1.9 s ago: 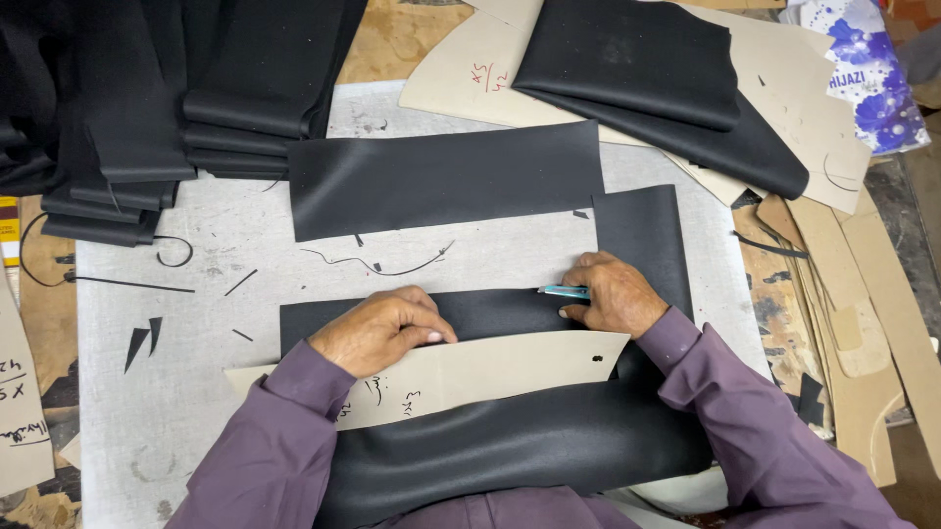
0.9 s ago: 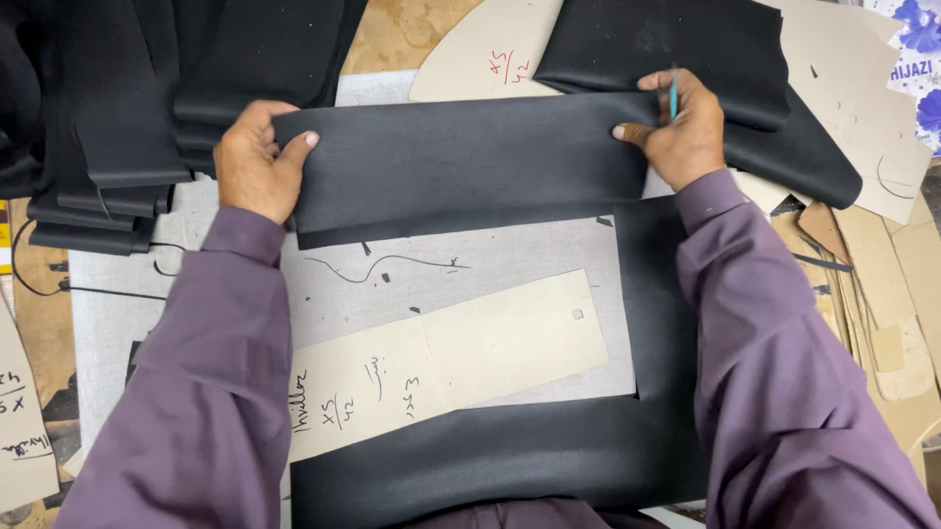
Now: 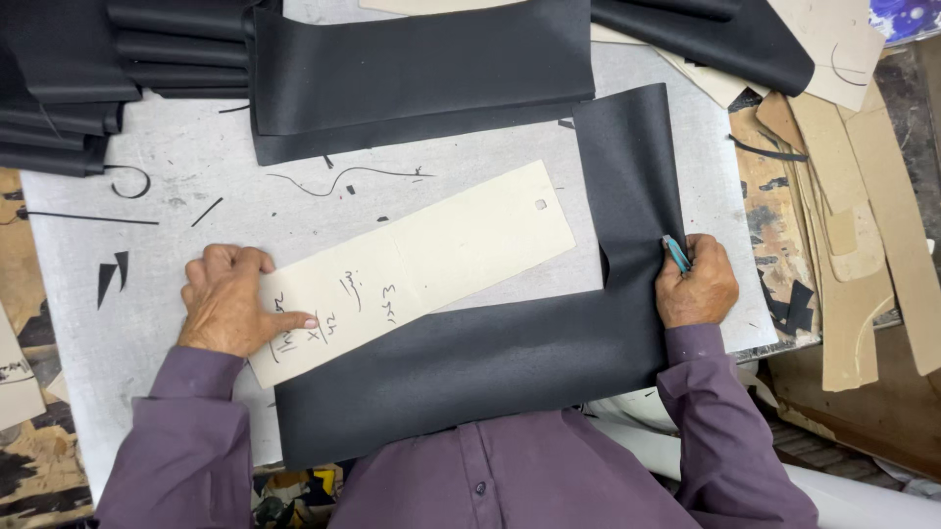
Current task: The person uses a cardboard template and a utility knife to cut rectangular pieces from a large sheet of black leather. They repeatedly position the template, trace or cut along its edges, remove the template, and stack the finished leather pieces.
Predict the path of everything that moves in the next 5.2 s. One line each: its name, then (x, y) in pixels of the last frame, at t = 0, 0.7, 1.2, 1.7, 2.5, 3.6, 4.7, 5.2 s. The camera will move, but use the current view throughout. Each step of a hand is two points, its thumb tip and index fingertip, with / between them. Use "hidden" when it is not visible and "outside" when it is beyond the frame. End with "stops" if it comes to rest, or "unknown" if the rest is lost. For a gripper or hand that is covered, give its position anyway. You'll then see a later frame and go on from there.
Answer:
rectangular cardboard template: (404, 270) (235, 194) (235, 194) (235, 194) (235, 194) (251, 208) (427, 260) (439, 251)
teal utility knife: (676, 254) (718, 268) (802, 91) (719, 360) (714, 436) (507, 155) (621, 261) (603, 244)
large black leather sheet: (515, 353) (519, 355) (485, 286) (477, 284) (497, 306) (487, 329) stops
left hand: (300, 324)/(258, 271) (349, 388)/(332, 366) (273, 236)/(246, 222) (297, 244)/(227, 227) (285, 296)/(285, 290) (225, 329)/(157, 226) (293, 277)/(262, 235) (304, 354)/(258, 261)
right hand: (672, 242)/(687, 247) (717, 244)/(719, 250) (794, 80)/(811, 75) (653, 339)/(704, 334) (704, 414)/(686, 413) (476, 171)/(484, 135) (593, 259)/(608, 229) (576, 245)/(594, 212)

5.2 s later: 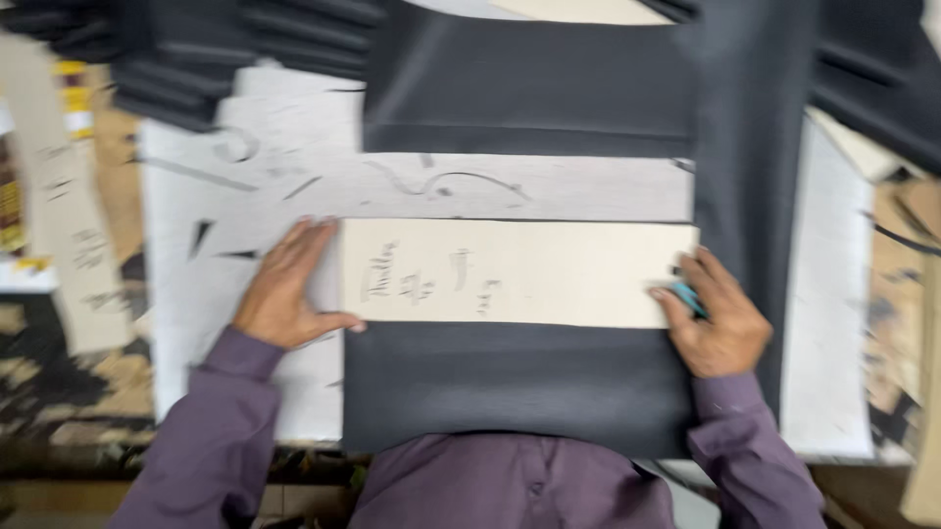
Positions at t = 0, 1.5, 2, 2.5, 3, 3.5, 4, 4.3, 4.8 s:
teal utility knife: (687, 297) (708, 275) (408, 325) (499, 330) (733, 340) (692, 267) (679, 251) (672, 347) (673, 351)
left hand: (360, 338)/(335, 238) (362, 282)/(438, 255) (424, 246)/(486, 255) (388, 250)/(455, 253) (361, 253)/(445, 257) (630, 320)/(670, 234) (617, 316)/(655, 241) (616, 317)/(654, 240) (454, 320)/(459, 209)
right hand: (655, 290)/(685, 261) (668, 277)/(691, 257) (396, 336)/(357, 315) (481, 349)/(460, 314) (723, 343)/(696, 322) (689, 283)/(700, 257) (675, 257)/(683, 229) (667, 343)/(676, 314) (675, 364)/(677, 337)

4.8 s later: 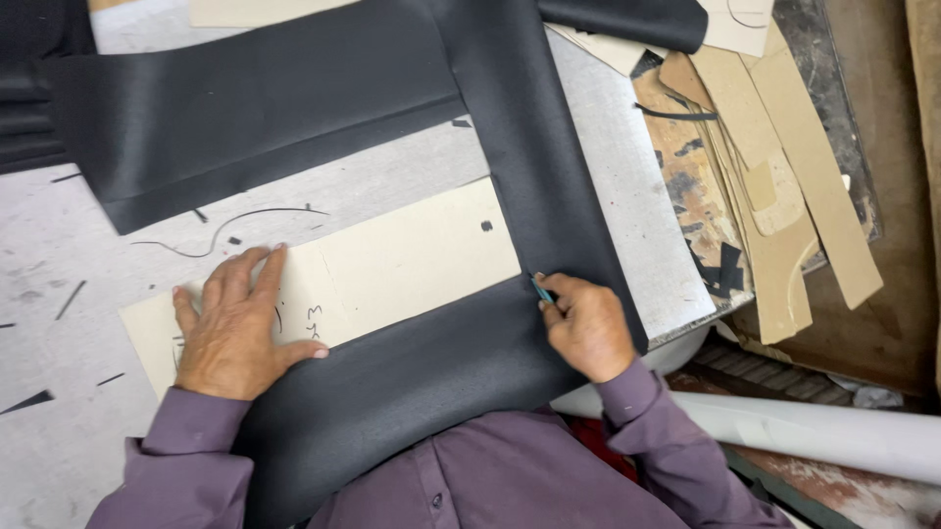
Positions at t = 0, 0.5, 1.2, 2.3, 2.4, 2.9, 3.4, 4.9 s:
rectangular cardboard template: (331, 291) (160, 389) outside outside outside outside outside (323, 328)
teal utility knife: (543, 292) (481, 178) outside (605, 211) (605, 212) (628, 135) (419, 179) (532, 205)
large black leather sheet: (441, 360) (441, 360) (441, 360) (460, 358) (458, 364) (416, 341) (395, 337) (419, 387)
rectangular black leather piece: hidden (392, 276) (224, 77) (251, 88) stops
left hand: (326, 356)/(281, 246) (189, 330)/(200, 314) (85, 129)/(57, 99) (272, 426)/(243, 417) (260, 420)/(238, 414) (182, 347)/(159, 337) (213, 318)/(157, 303) (255, 399)/(204, 338)
right hand: (548, 303)/(542, 278) (470, 233)/(468, 173) (419, 15)/outside (588, 200)/(611, 209) (590, 199)/(613, 207) (612, 123)/(634, 133) (393, 192)/(399, 155) (493, 234)/(512, 202)

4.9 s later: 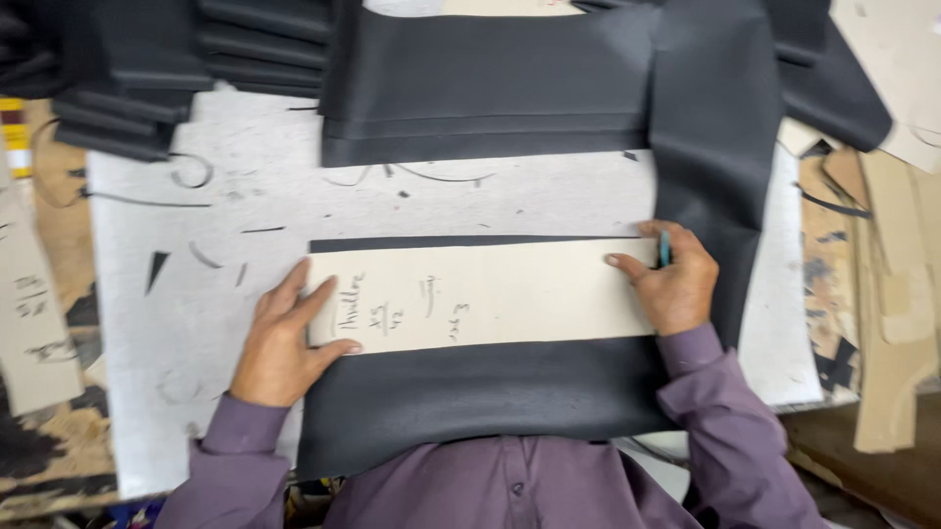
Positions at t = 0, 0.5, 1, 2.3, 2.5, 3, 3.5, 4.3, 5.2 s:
teal utility knife: (663, 248) (645, 315) (650, 310) (498, 335) (405, 347) (425, 349) (682, 343) (643, 262) (640, 371)
left hand: (357, 348)/(335, 279) (352, 362)/(323, 297) (359, 347)/(334, 293) (395, 276)/(445, 269) (413, 273)/(458, 267) (343, 295)/(438, 270) (319, 300)/(421, 281) (620, 347)/(625, 255) (594, 349)/(603, 249)
right hand: (615, 265)/(642, 241) (621, 305)/(645, 282) (621, 301)/(643, 280) (515, 344)/(489, 323) (389, 357)/(355, 343) (398, 369)/(382, 344) (672, 352)/(646, 330) (638, 273)/(648, 249) (636, 373)/(643, 344)

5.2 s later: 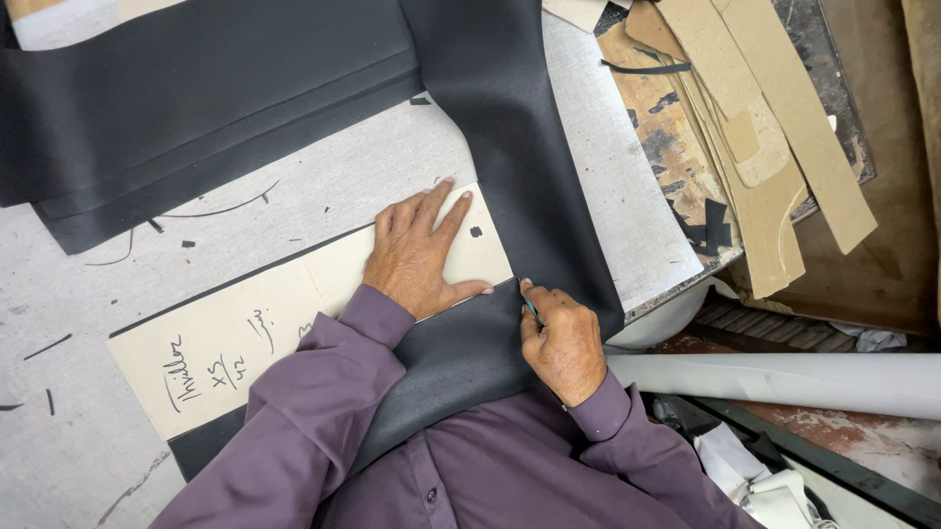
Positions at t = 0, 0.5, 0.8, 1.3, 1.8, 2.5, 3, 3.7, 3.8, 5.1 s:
rectangular cardboard template: (316, 309) (201, 341) (58, 403) (10, 434) (10, 434) (10, 434) (10, 434) (10, 434) (10, 434) (346, 316)
teal utility knife: (532, 309) (522, 273) (472, 185) (562, 145) outside (597, 190) (614, 173) (562, 43) (486, 118) (517, 186)
large black leather sheet: (448, 360) (448, 360) (448, 360) (448, 360) (448, 360) (433, 370) (435, 373) (379, 338) (369, 342) (379, 398)
rectangular black leather piece: hidden (374, 294) (342, 297) (349, 235) (208, 88) (193, 97) stops
left hand: (479, 307)/(450, 204) (236, 356)/(178, 285) (51, 391)/(37, 349) (262, 314)/(243, 273) (16, 149)/outside (245, 446)/(215, 419) (215, 448)/(201, 433) (201, 349)/(167, 342) (205, 350)/(162, 340) (179, 346)/(170, 336)
right hand: (529, 312)/(527, 281) (517, 284)/(506, 250) (460, 232)/(458, 177) (523, 128)/(507, 123) outside (579, 180)/(598, 180) (602, 144)/(618, 160) (516, 61)/(564, 30) (433, 116)/(467, 91) (485, 202)/(482, 181)

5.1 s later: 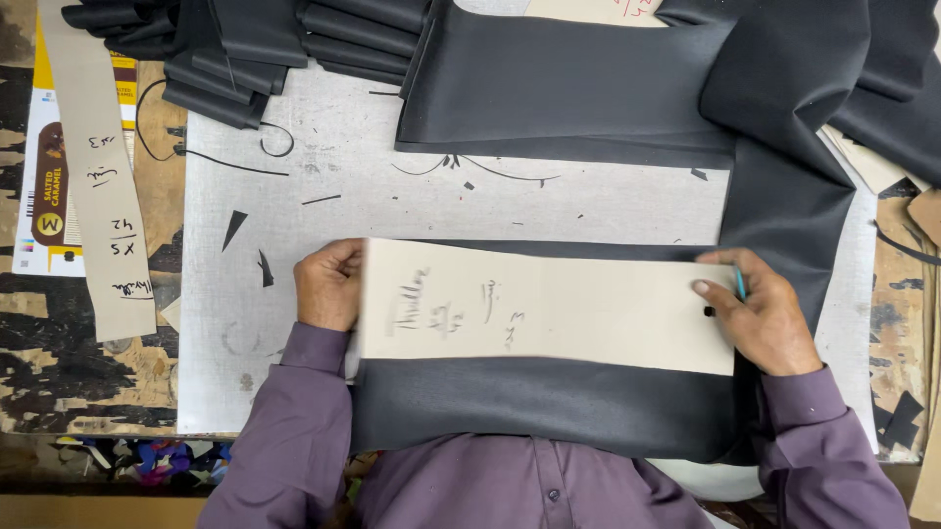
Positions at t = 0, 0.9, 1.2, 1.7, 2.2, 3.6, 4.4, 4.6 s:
rectangular cardboard template: (547, 306) (525, 295) (528, 293) (529, 293) (552, 292) stops
teal utility knife: (738, 282) (705, 303) (702, 295) (707, 293) (740, 278) (626, 359) (717, 290) (705, 287)
left hand: (383, 255)/(381, 243) (392, 358)/(404, 277) (395, 353)/(403, 276) (394, 349)/(403, 274) (402, 321)/(425, 270) (363, 292)/(448, 290) (629, 341)/(682, 280) (622, 321)/(679, 282)
right hand: (698, 280)/(703, 262) (683, 296)/(701, 270) (684, 290)/(702, 264) (684, 287)/(703, 258) (700, 283)/(717, 259) (604, 376)/(580, 342) (712, 303)/(728, 278) (697, 277)/(711, 255)

